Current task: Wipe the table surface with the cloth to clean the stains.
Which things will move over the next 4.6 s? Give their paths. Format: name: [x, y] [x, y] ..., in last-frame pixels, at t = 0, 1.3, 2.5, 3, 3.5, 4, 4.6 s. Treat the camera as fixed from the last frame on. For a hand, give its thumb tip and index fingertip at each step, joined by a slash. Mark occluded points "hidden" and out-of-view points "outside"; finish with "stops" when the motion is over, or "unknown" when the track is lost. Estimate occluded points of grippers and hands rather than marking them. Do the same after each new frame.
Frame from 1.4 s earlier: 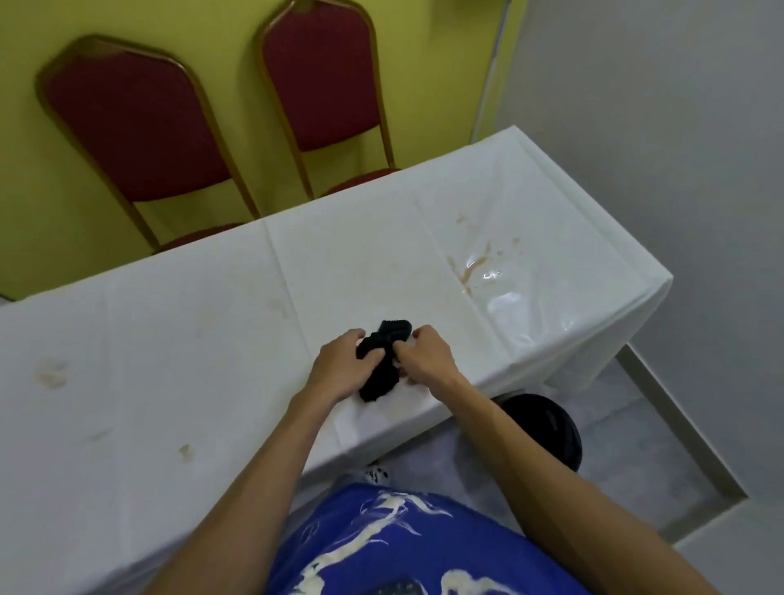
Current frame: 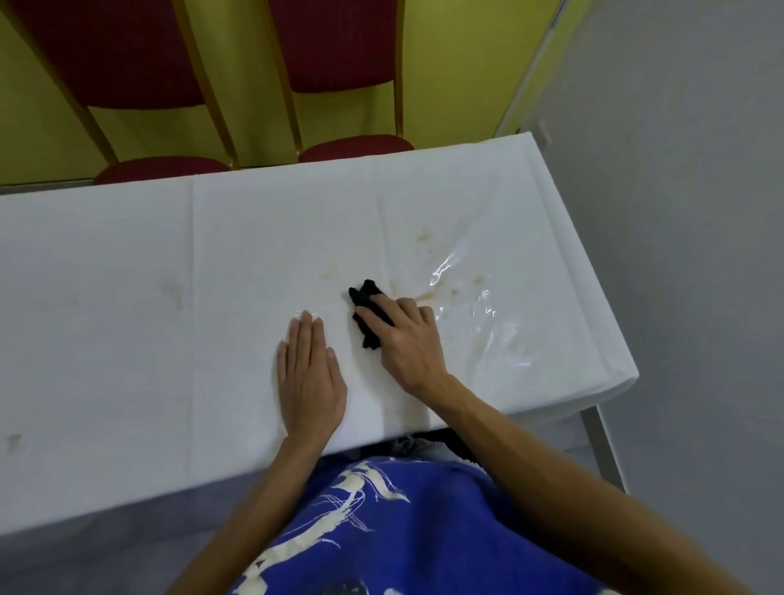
black cleaning cloth: [371, 312] [368, 264] [473, 273] [342, 387] [350, 390] [506, 385] [405, 388]
left hand: [323, 352]/[312, 323] [322, 355]/[311, 324] [323, 352]/[314, 324] [272, 375]/[265, 344] [263, 425]/[249, 388] [268, 424]/[251, 387] [296, 398]/[282, 362]
right hand: [392, 331]/[367, 308] [372, 282]/[363, 268] [488, 267]/[475, 243] [353, 397]/[335, 371] [349, 410]/[339, 384] [521, 390]/[509, 358] [413, 395]/[405, 365]

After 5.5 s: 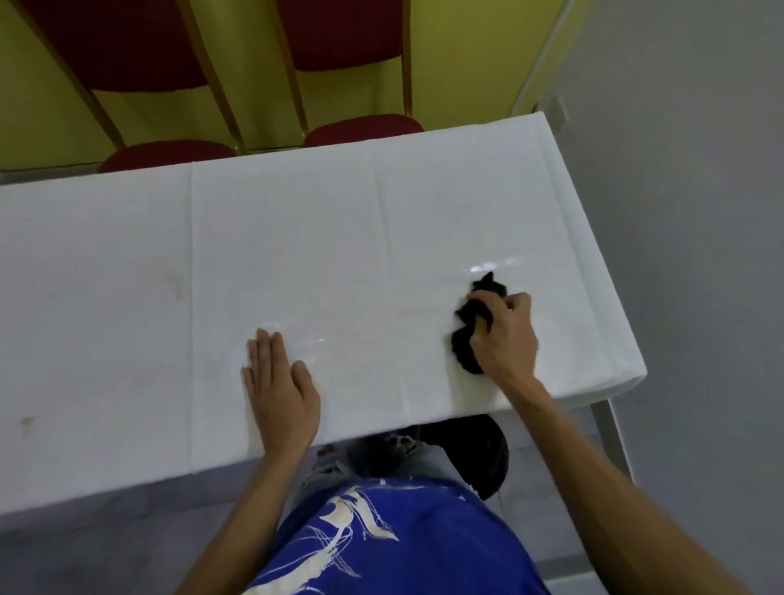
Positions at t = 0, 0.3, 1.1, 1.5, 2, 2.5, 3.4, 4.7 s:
black cleaning cloth: [474, 321] [523, 263] [476, 215] [283, 211] [374, 172] [235, 210] [380, 234] [381, 162]
left hand: [292, 363]/[270, 335] [287, 365]/[266, 334] [242, 315]/[230, 282] [242, 273]/[226, 247] [250, 276]/[227, 253] [250, 278]/[228, 253] [251, 280]/[228, 253] [375, 284]/[352, 254]
right hand: [483, 320]/[475, 298] [521, 256]/[523, 244] [487, 198]/[489, 186] [295, 231]/[276, 210] [364, 177]/[385, 160] [254, 212]/[234, 190] [397, 222]/[392, 205] [380, 176]/[383, 165]

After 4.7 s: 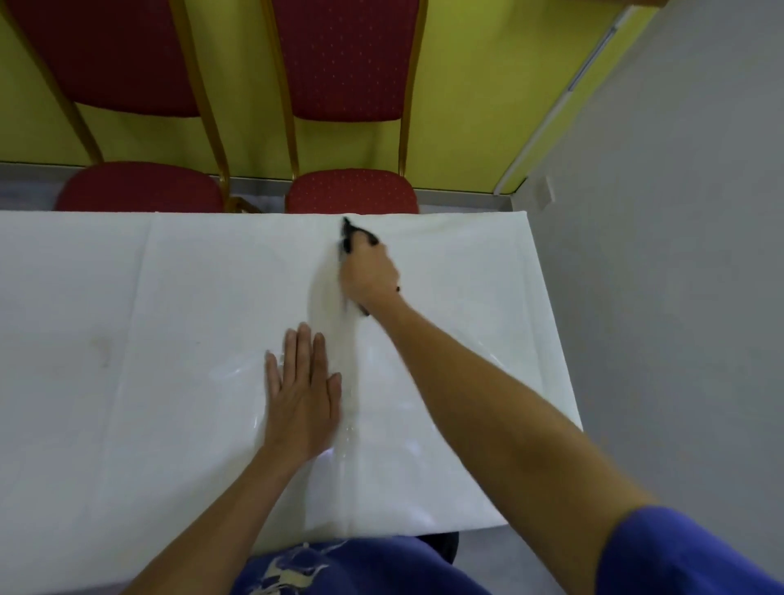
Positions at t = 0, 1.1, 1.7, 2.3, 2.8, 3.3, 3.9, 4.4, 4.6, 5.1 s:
black cleaning cloth: [355, 244] [516, 357] [400, 393] [419, 403] [475, 419] [531, 469] [342, 436] [288, 435] [89, 478] [246, 451]
left hand: [330, 375]/[310, 338] [331, 375]/[312, 338] [333, 436]/[321, 390] [326, 436]/[318, 394] [347, 456]/[331, 413] [349, 460]/[331, 412] [285, 464]/[273, 421] [21, 501]/[4, 465] outside outside
right hand: [351, 259]/[358, 245] [529, 355]/[523, 321] [410, 407]/[402, 372] [419, 428]/[416, 396] [468, 431]/[484, 418] [551, 476]/[548, 445] [331, 465]/[344, 442] [271, 457]/[298, 435] [70, 515]/[100, 473] [249, 449]/[269, 419]

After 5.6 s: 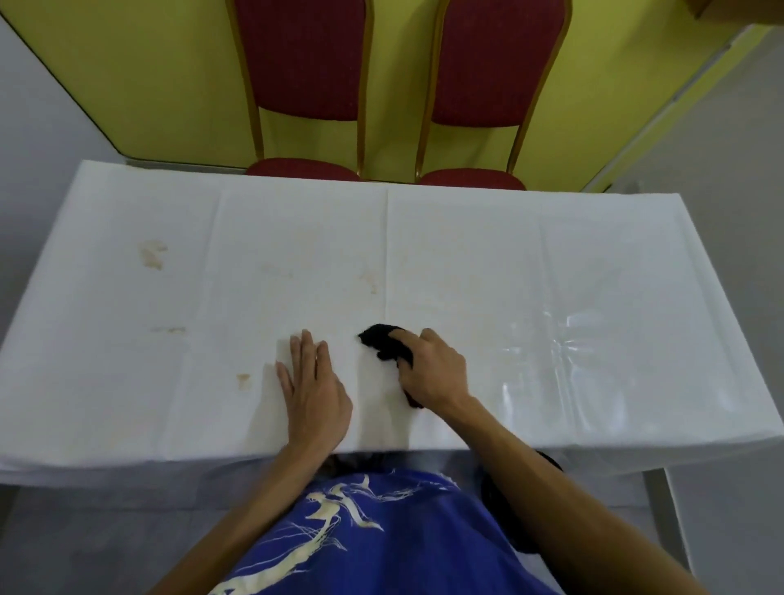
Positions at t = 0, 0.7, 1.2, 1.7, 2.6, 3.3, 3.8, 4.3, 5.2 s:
black cleaning cloth: [390, 348] [386, 265] [496, 205] [454, 212] [439, 261] [288, 302] [229, 256] [344, 230] [325, 319]
left hand: [328, 379]/[318, 343] [353, 329]/[339, 298] [353, 330]/[340, 299] [355, 330]/[340, 300] [237, 338]/[224, 310] [166, 353]/[148, 324] stops
right hand: [401, 356]/[393, 327] [386, 289]/[381, 267] [500, 206]/[504, 198] [468, 202]/[465, 186] [454, 254]/[456, 239] [303, 295]/[305, 279] [215, 276]/[238, 260] [351, 223]/[358, 203] [325, 331]/[339, 303]

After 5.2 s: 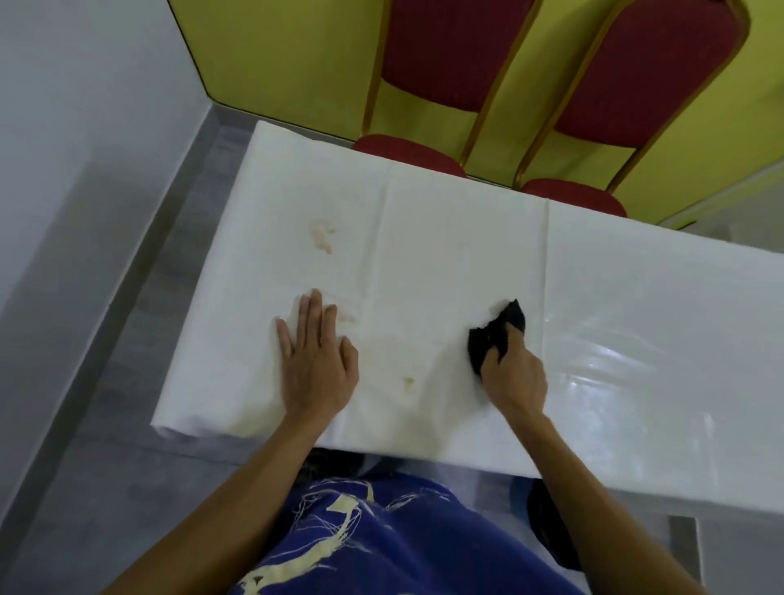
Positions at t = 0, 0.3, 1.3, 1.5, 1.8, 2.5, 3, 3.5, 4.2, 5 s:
black cleaning cloth: [494, 335] [377, 356] [456, 425] [537, 417] [539, 424] [365, 350] [402, 328] [339, 349] [274, 341] [359, 283]
left hand: [341, 343]/[328, 311] [341, 343]/[330, 311] [318, 398]/[288, 363] [318, 399]/[290, 364] [318, 401]/[290, 365] [245, 367]/[240, 331] [238, 372]/[238, 335] [232, 373]/[234, 337] [238, 372]/[237, 336] [266, 302]/[257, 272]
right hand: [498, 349]/[508, 321] [376, 376]/[380, 342] [480, 426]/[467, 393] [558, 421]/[560, 392] [522, 422]/[557, 404] [353, 369]/[367, 355] [391, 339]/[406, 329] [351, 344]/[351, 321] [282, 348]/[286, 325] [370, 277]/[364, 254]

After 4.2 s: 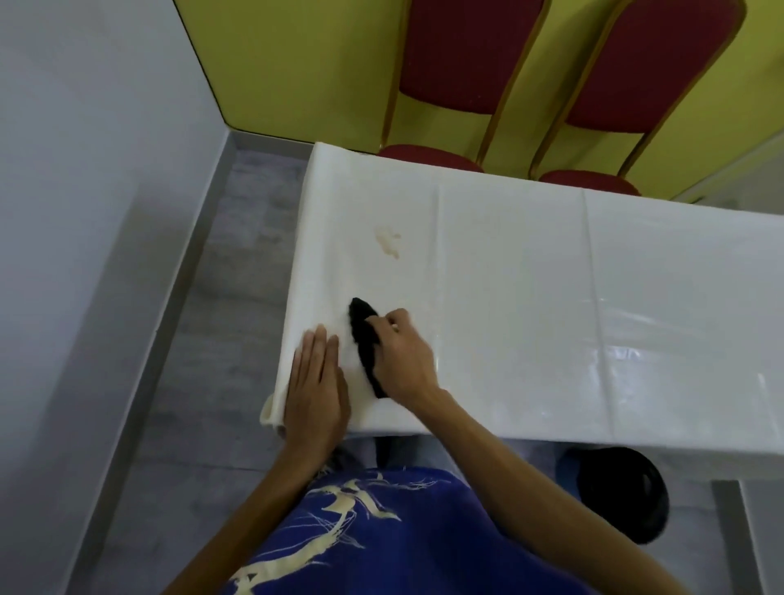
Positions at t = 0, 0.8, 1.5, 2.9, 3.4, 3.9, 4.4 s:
black cleaning cloth: [365, 340] [428, 280] [386, 251] [572, 215] [349, 180] [558, 209] [342, 159]
left hand: [337, 370]/[329, 339] [351, 305]/[338, 279] [352, 306]/[340, 279] [375, 274]/[355, 249] [378, 270]/[358, 247] [376, 272]/[358, 246] [352, 332]/[331, 303]
right hand: [375, 345]/[373, 324] [439, 274]/[430, 254] [401, 250]/[383, 232] [587, 205]/[602, 202] [357, 202]/[357, 189] [572, 209]/[586, 203] [340, 178]/[349, 162]

